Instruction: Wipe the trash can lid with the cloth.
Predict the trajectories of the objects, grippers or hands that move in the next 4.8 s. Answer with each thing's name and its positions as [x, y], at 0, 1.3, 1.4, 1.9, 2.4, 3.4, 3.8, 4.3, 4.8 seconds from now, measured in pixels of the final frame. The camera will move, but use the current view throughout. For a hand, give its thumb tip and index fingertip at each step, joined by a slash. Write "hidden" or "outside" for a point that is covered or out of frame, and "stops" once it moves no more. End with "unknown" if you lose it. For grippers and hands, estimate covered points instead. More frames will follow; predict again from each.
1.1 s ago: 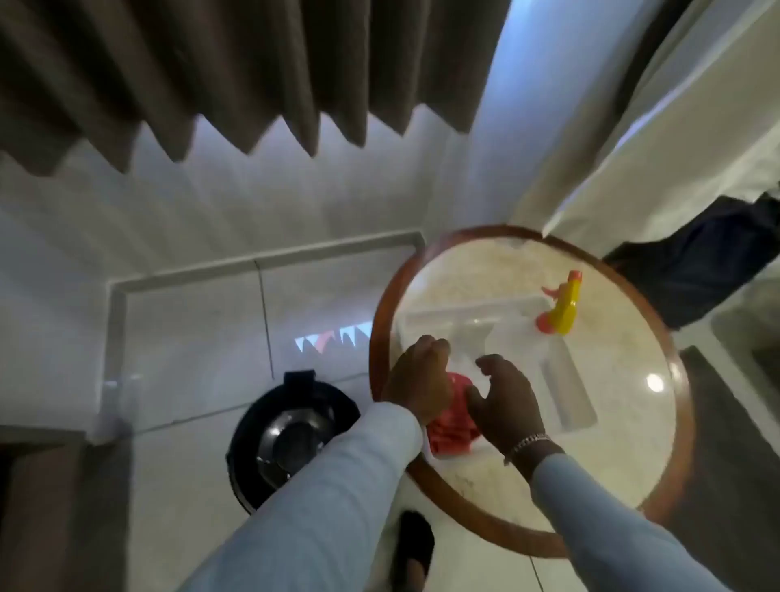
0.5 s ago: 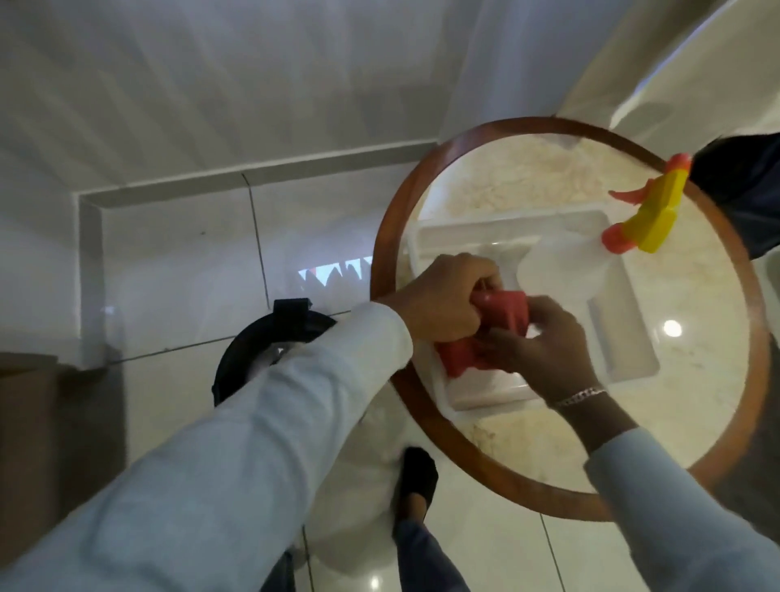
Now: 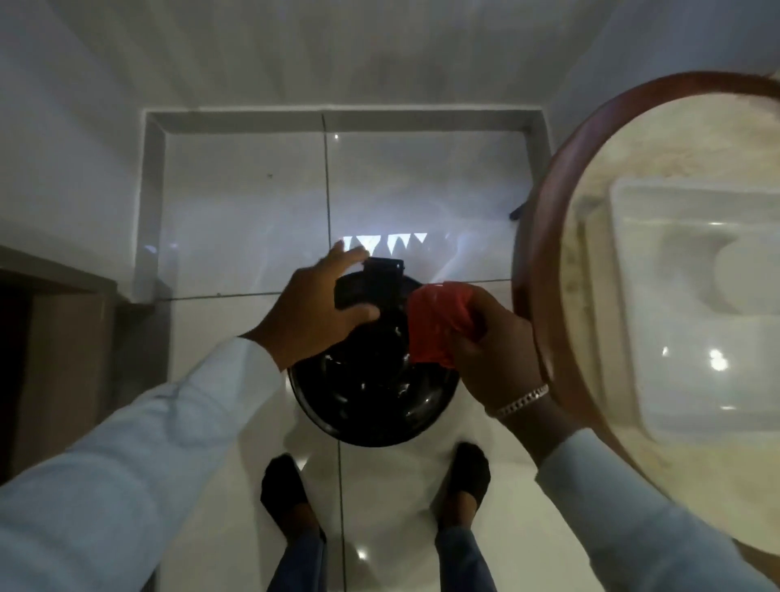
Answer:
red cloth: [439, 322] [374, 337] [387, 336] [381, 329] [357, 351] [362, 385] [353, 376] [382, 404] [439, 423]
left hand: [382, 312]/[366, 247] [338, 410]/[326, 307] [336, 410]/[325, 308] [329, 413]/[325, 308] [329, 412]/[325, 309] [328, 410]/[324, 310] [330, 409]/[325, 310] [333, 412]/[325, 310] [415, 385]/[422, 356]
right hand: [440, 318]/[440, 294] [346, 362]/[355, 317] [362, 353]/[376, 311] [352, 341]/[367, 307] [327, 369]/[333, 336] [338, 422]/[330, 385] [319, 408]/[321, 372] [348, 404]/[392, 379] outside

